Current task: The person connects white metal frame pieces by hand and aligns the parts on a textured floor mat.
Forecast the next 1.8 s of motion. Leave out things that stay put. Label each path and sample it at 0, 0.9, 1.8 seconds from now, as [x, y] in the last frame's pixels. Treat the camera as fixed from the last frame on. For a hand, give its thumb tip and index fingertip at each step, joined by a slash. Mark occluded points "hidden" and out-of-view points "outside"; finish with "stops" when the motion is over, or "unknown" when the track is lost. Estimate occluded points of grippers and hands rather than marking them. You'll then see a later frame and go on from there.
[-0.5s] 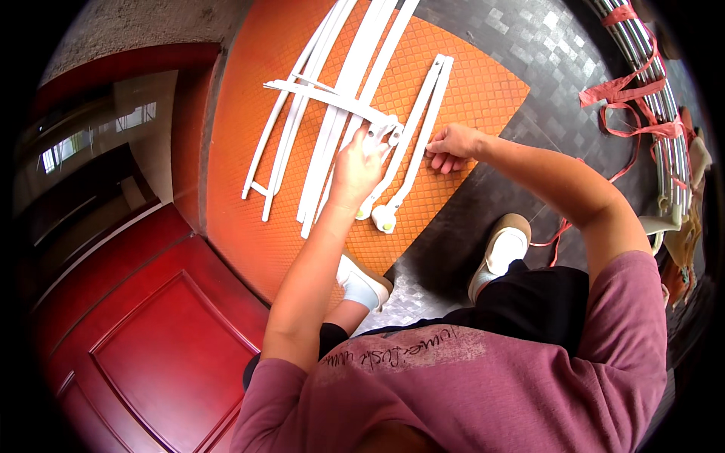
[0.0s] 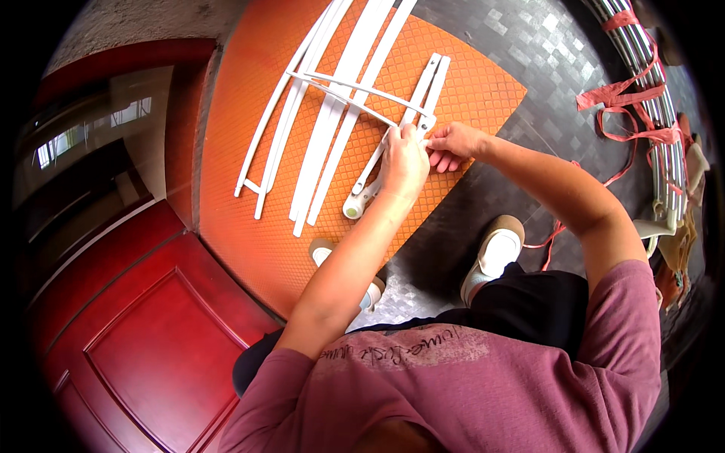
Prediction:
white crossed metal folding brace: [360, 96] [340, 101] [343, 107]
left hand: [423, 142]/[414, 134] [389, 129]/[384, 112] [390, 154]/[364, 134]

